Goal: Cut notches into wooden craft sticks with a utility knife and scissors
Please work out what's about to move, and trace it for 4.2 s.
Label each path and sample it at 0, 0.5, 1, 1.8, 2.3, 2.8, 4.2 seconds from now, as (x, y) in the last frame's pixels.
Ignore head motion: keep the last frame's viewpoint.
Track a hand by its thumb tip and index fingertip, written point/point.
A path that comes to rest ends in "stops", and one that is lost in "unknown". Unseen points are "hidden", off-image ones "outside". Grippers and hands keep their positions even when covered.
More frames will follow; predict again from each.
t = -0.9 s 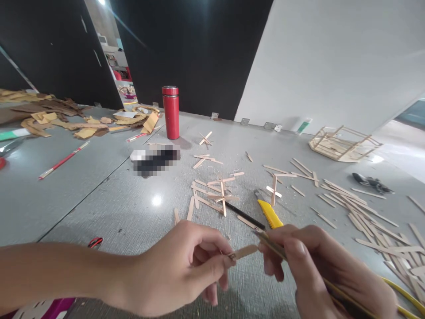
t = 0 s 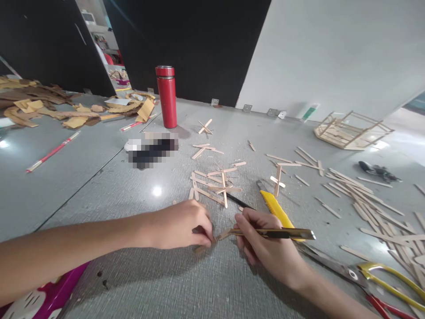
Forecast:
slim metal utility knife with black grip: (272, 234) (270, 244) (270, 247) (266, 242) (266, 250) (267, 249) (269, 247)
notched wooden craft stick: (218, 238) (219, 251) stops
left hand: (212, 244)/(212, 251) (220, 272)/(239, 247) (223, 276)/(235, 245) (223, 271)/(236, 243) (221, 269)/(233, 248) stops
right hand: (234, 213)/(242, 240) (231, 227)/(244, 250) (232, 225)/(244, 250) (232, 222)/(239, 252) (228, 228)/(238, 257) (227, 226)/(238, 256) (230, 224)/(238, 251)

